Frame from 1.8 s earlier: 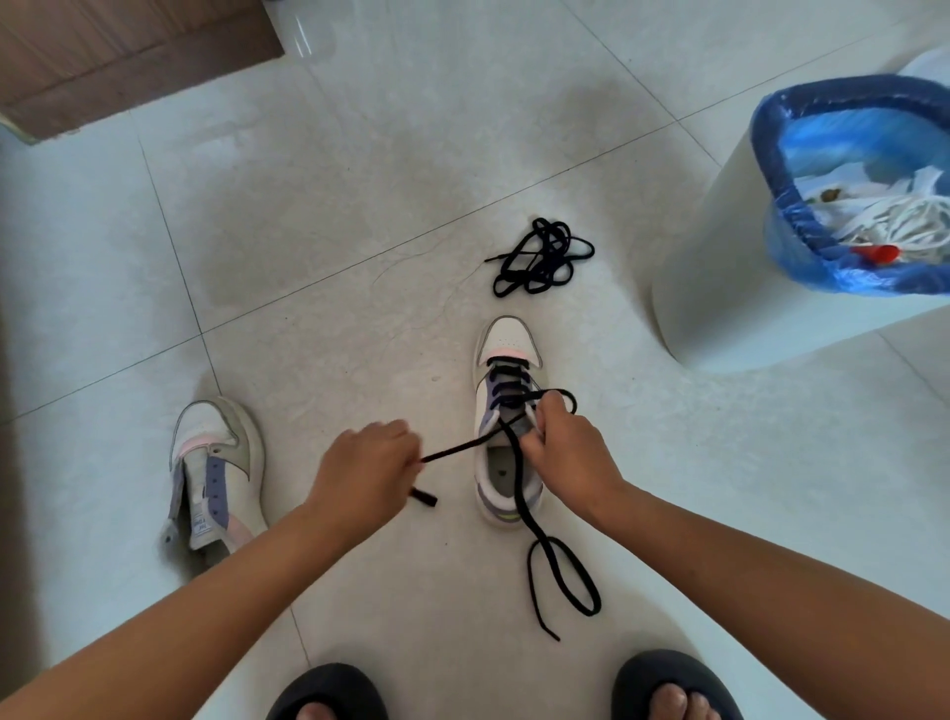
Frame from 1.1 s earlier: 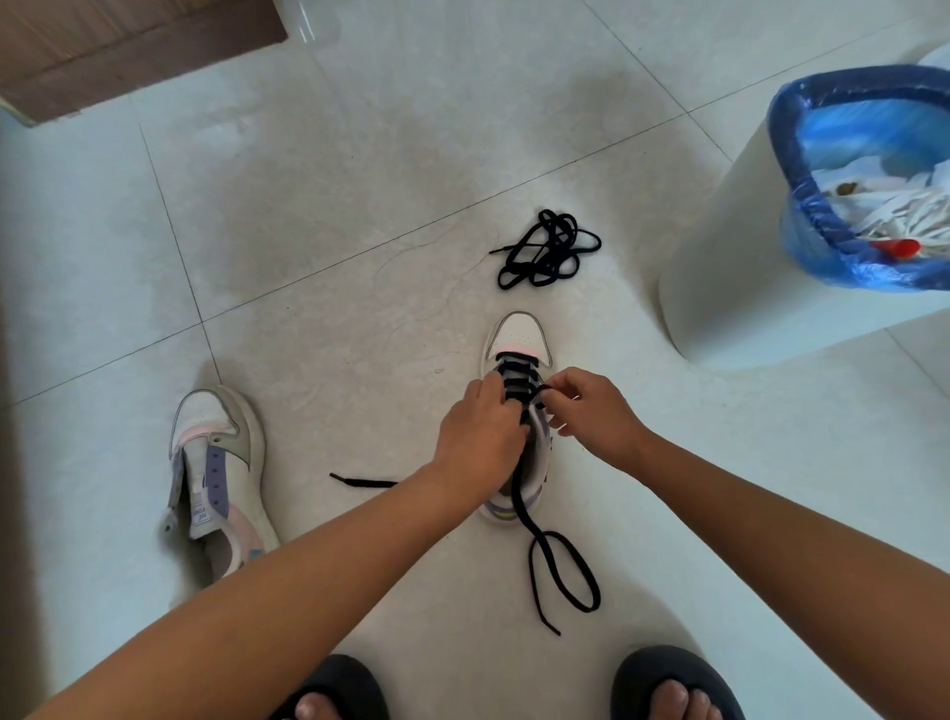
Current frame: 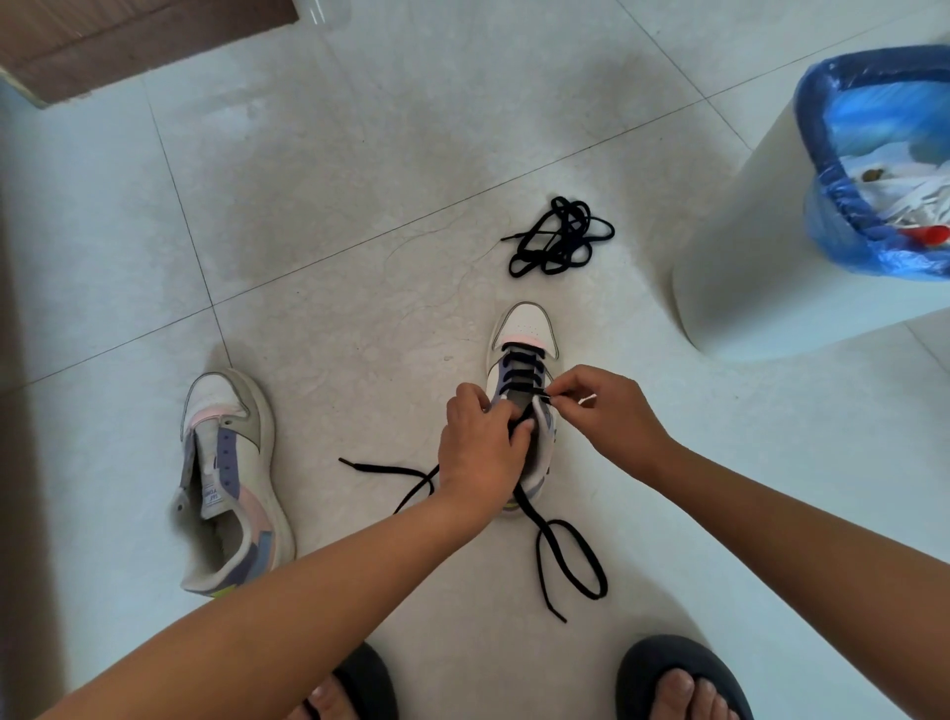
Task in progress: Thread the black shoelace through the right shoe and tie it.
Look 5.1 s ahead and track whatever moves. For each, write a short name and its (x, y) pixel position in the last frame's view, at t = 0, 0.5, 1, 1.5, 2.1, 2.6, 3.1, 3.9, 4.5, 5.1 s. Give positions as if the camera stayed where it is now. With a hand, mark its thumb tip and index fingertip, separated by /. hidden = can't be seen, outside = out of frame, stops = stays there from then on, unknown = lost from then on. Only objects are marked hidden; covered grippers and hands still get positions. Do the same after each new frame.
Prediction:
black shoelace: (524, 386) (524, 384) (510, 420) (504, 410) (507, 392) (503, 389) (512, 391) stops
left hand: (523, 410)/(509, 409) (511, 426)/(506, 422) (490, 479)/(482, 484) (468, 414)/(459, 439) (413, 328)/(415, 359) (110, 85)/(124, 112) (211, 237)/(233, 232) (468, 392)/(462, 382) (471, 390)/(470, 380) (491, 404)/(482, 403)
right hand: (554, 398)/(546, 393) (531, 426)/(554, 411) (528, 420)/(549, 422) (506, 448)/(523, 467) (646, 345)/(655, 374) unknown

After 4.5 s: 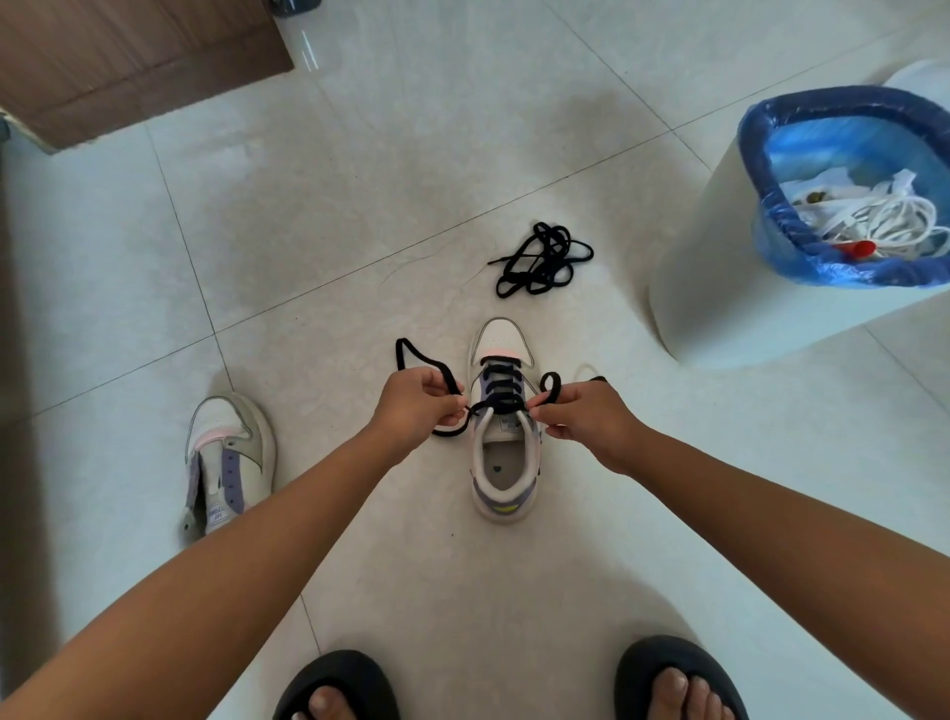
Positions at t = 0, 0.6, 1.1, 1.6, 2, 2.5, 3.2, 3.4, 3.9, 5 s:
white and purple sneaker: (505, 419) (505, 422) (504, 420) (500, 422) (495, 420) (500, 419) (486, 404) (491, 409) stops
black shoelace: (505, 404) (505, 407) (503, 408) (498, 410) (494, 409) (497, 407) (485, 386) (490, 394) (498, 391) (511, 388)
left hand: (464, 404)/(462, 394) (483, 417)/(474, 416) (491, 430)/(483, 418) (481, 454)/(478, 447) (483, 449)/(476, 449) (478, 447)/(467, 455) (480, 434)/(465, 450) (477, 436)/(465, 452) (489, 396)/(475, 384) (497, 385)/(489, 398)
right hand: (533, 415)/(527, 406) (543, 411)/(553, 396) (508, 449)/(517, 435) (538, 493)/(535, 495) (513, 470)/(512, 461) (538, 505)/(540, 507) (483, 413)/(493, 418) (492, 437)/(500, 443) (512, 410)/(529, 398) (512, 413)/(522, 403)

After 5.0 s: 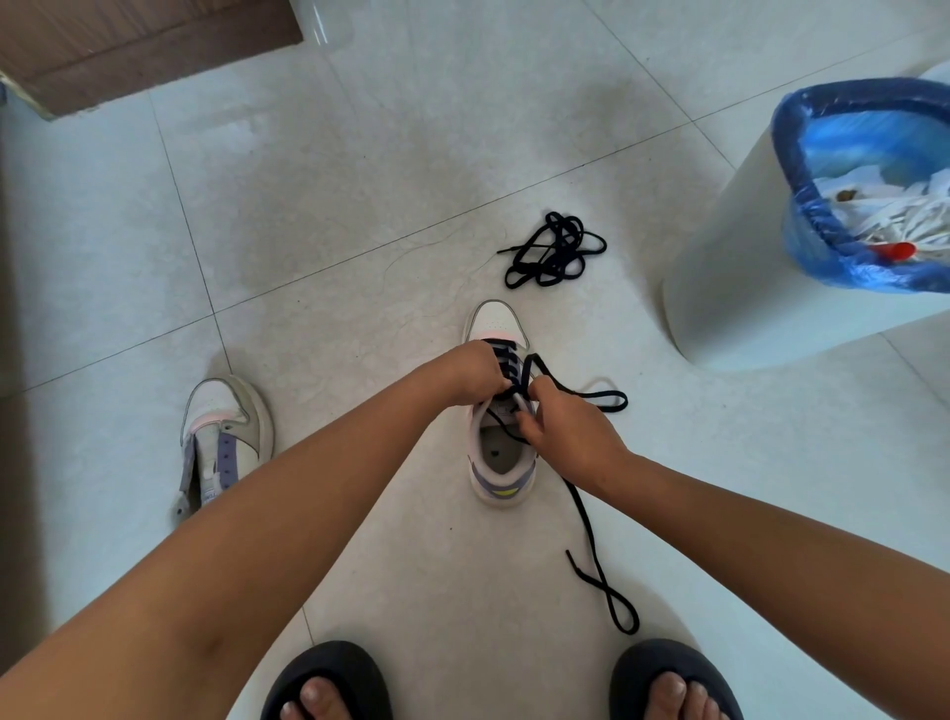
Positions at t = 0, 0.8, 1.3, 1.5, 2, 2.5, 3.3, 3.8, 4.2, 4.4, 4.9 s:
white and purple sneaker: (500, 404) (516, 397) (511, 396) (503, 399) (519, 405) (532, 386) (541, 382) (527, 391) (551, 299) (555, 259) (549, 278)
black shoelace: (518, 382) (525, 381) (512, 390) (499, 392) (527, 378) (528, 392) (539, 371) (528, 380) (552, 322) (556, 306) (551, 306)
left hand: (503, 379)/(495, 391) (495, 439)/(494, 425) (405, 422)/(391, 435) (331, 449)/(328, 453) (518, 397)/(506, 396) (360, 492)/(358, 479) (541, 388)/(529, 391) (512, 397)/(492, 395) (512, 359)/(486, 344) (512, 354)/(481, 314) (505, 348)/(486, 327)
right hand: (518, 408)/(528, 398) (518, 421)/(530, 404) (541, 398)/(549, 400) (534, 403)/(543, 402) (529, 397)/(547, 405) (561, 394)/(575, 413) (551, 391)/(574, 420) (541, 401)/(557, 403) (573, 381)/(591, 339) (581, 380)/(612, 334) (601, 355)/(595, 317)

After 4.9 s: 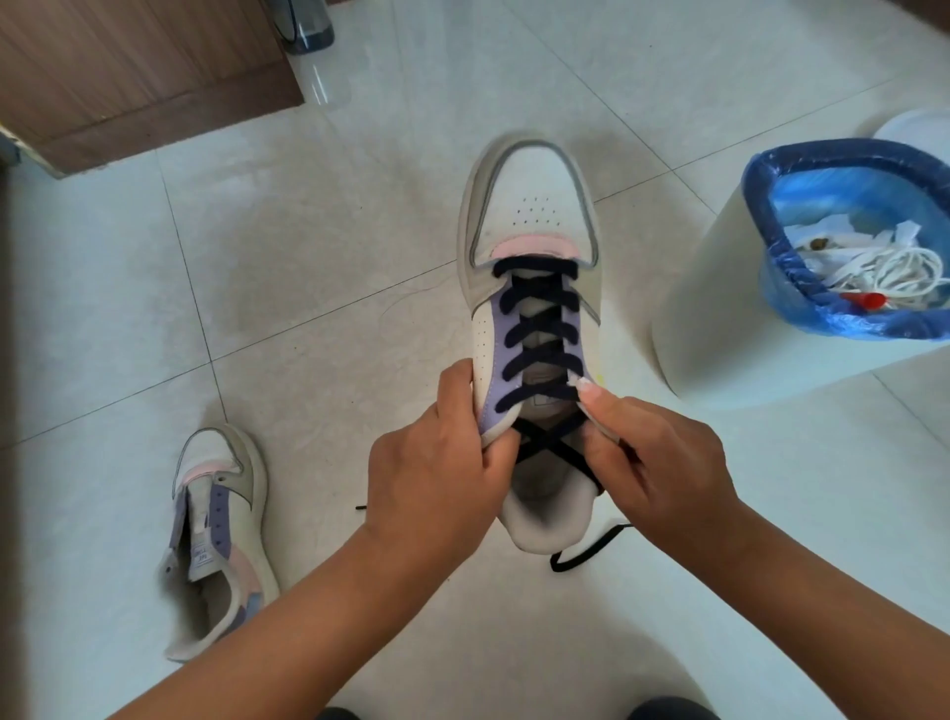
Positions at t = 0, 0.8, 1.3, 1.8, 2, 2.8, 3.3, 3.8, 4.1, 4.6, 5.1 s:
white and purple sneaker: (536, 338) (498, 514) (498, 514) (498, 514) (494, 521) (504, 529) (499, 529) (501, 529) (505, 530) (509, 533) (499, 497)
black shoelace: (540, 361) (507, 508) (498, 519) (500, 516) (497, 513) (506, 519) (503, 523) (508, 527) (510, 530) (515, 535) (505, 499)
left hand: (496, 403)/(478, 380) (496, 517)/(468, 554) (467, 501)/(449, 547) (479, 455)/(475, 448) (466, 484)/(470, 481) (475, 466)/(484, 463) (490, 489)/(493, 490) (481, 476)/(488, 449) (490, 468)/(500, 466) (498, 477)/(503, 458) unknown
right hand: (590, 409)/(583, 372) (520, 530)/(562, 547) (530, 518)/(553, 561) (497, 459)/(497, 450) (519, 461)/(500, 452) (566, 509)/(529, 480) (505, 485)/(496, 476) (526, 494)/(501, 465) (530, 485)/(505, 462) (529, 485)/(506, 458) (519, 462)/(515, 446)

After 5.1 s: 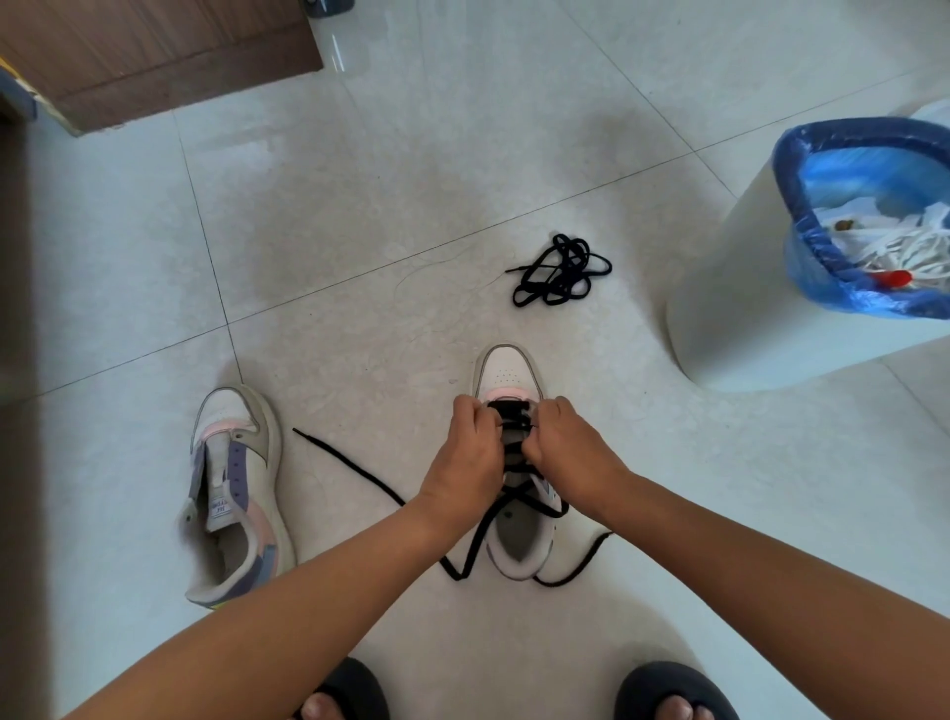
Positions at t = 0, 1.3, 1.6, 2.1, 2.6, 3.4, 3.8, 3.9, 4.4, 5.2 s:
white and purple sneaker: (514, 460) (512, 485) (511, 487) (510, 484) (511, 493) stops
black shoelace: (515, 468) (515, 493) (515, 494) (510, 482) (513, 472) (513, 486) stops
right hand: (531, 432)/(527, 417) (523, 453)/(515, 455) (520, 456)/(513, 473) (505, 455)/(527, 454) (530, 452)/(533, 467) (530, 451)/(529, 459) (514, 447)/(514, 444) (515, 447)/(516, 446) (524, 481)/(535, 477) (534, 496)/(544, 507)

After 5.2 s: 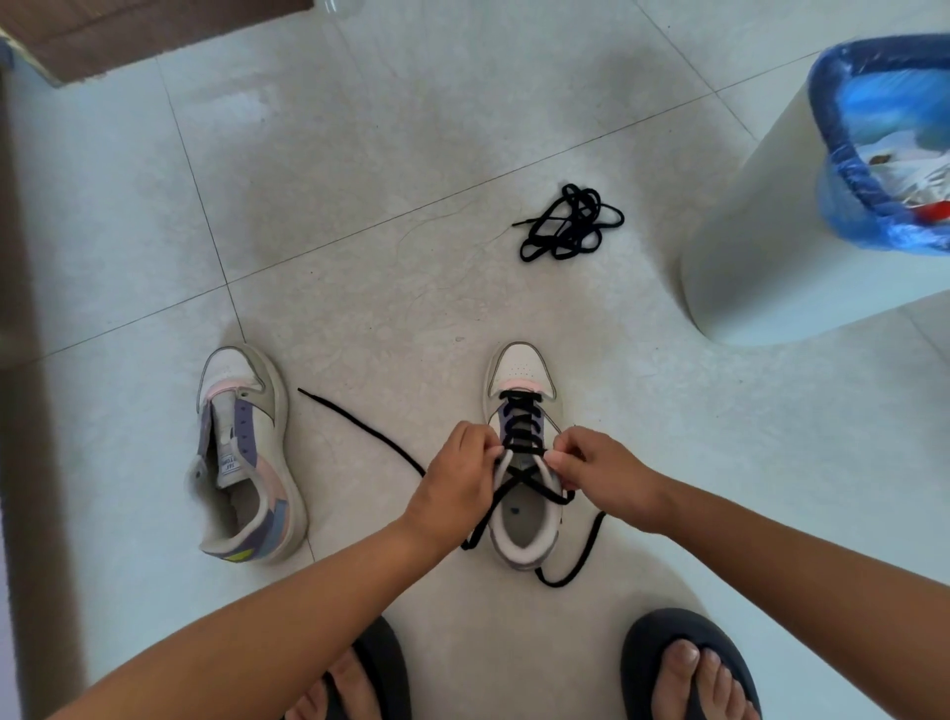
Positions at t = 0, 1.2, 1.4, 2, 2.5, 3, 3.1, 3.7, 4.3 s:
white and purple sneaker: (522, 454) (528, 440) (520, 427) (505, 411) (495, 390) (490, 381) (488, 378) (504, 367) (495, 356)
black shoelace: (522, 447) (529, 443) (517, 411) (511, 415) (497, 414) (497, 391) stops
left hand: (498, 438)/(493, 449) (499, 444)/(494, 482) (495, 393)/(502, 435) (501, 455)/(482, 442) (484, 422)/(468, 411) (472, 411)/(456, 407) (470, 407)/(453, 408) (473, 398)/(466, 400) (471, 377)/(464, 379)
right hand: (543, 450)/(554, 461) (546, 453)/(565, 442) (533, 419)/(555, 445) (524, 453)/(509, 462) (526, 478)/(527, 487) (538, 425)/(524, 446) (537, 419)/(525, 464) (543, 449)/(557, 487) (516, 473)/(561, 542)

